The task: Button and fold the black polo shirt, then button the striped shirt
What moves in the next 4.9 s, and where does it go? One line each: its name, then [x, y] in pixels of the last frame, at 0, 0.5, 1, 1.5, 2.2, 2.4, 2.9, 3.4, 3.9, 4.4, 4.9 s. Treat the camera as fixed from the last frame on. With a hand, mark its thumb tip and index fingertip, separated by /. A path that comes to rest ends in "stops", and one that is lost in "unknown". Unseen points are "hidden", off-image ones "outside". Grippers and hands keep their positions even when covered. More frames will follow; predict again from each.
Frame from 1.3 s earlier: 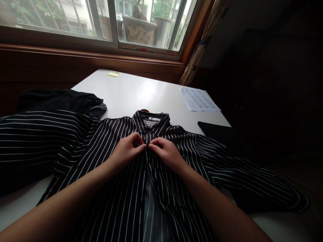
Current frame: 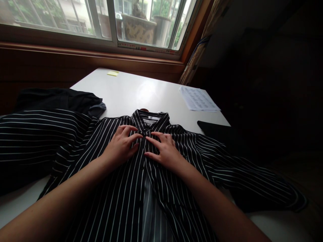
left hand: [138, 144]/[143, 138] [138, 149]/[148, 149] [135, 144]/[143, 145] [138, 148]/[148, 146] [137, 145]/[147, 145] [137, 145]/[146, 142] [137, 145]/[147, 143] [137, 145]/[147, 144] stops

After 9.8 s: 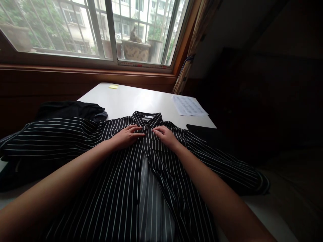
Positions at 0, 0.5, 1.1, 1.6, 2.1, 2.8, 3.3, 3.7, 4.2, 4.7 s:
left hand: [137, 137]/[145, 135] [138, 145]/[140, 146] [141, 149]/[143, 150] [142, 149]/[143, 149] [143, 148]/[144, 148] [144, 147]/[144, 148] [144, 147]/[144, 147] [144, 147]/[144, 146] [144, 147]/[142, 147] [143, 147]/[139, 148]
right hand: [154, 131]/[152, 131] [143, 153]/[146, 151] [150, 148]/[148, 149] [149, 147]/[148, 148] [150, 147]/[148, 148] [147, 147]/[145, 147] [147, 147]/[144, 147] [145, 149]/[146, 147] [142, 153]/[146, 147] [147, 148]/[148, 145]

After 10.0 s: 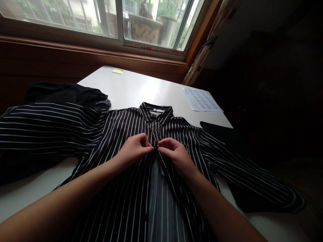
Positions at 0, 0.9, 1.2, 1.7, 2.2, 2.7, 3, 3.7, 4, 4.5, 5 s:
right hand: [159, 149]/[159, 144] [160, 146]/[158, 143] [156, 148]/[156, 144] [156, 149]/[155, 145] [154, 150]/[154, 146] [155, 150]/[155, 146] [154, 151]/[154, 147] [155, 151]/[153, 153] [157, 148]/[155, 151] stops

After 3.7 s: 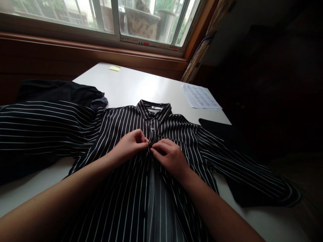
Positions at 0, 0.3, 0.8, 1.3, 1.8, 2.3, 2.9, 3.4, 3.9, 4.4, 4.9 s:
left hand: [151, 145]/[143, 143] [151, 144]/[144, 143] [150, 144]/[144, 143] [151, 144]/[144, 143] [150, 145]/[144, 145] [148, 145]/[146, 145] [150, 147]/[147, 146] [147, 146]/[145, 145] [146, 148]/[150, 145] [139, 151]/[152, 153] [138, 150]/[149, 151]
right hand: [153, 149]/[151, 150] [155, 146]/[153, 148] [154, 148]/[153, 148] [153, 148]/[153, 148] [153, 148]/[153, 148] [154, 147]/[153, 149] [155, 146]/[153, 148] [155, 145]/[154, 146] [152, 157]/[151, 143] [152, 160]/[151, 143] unknown

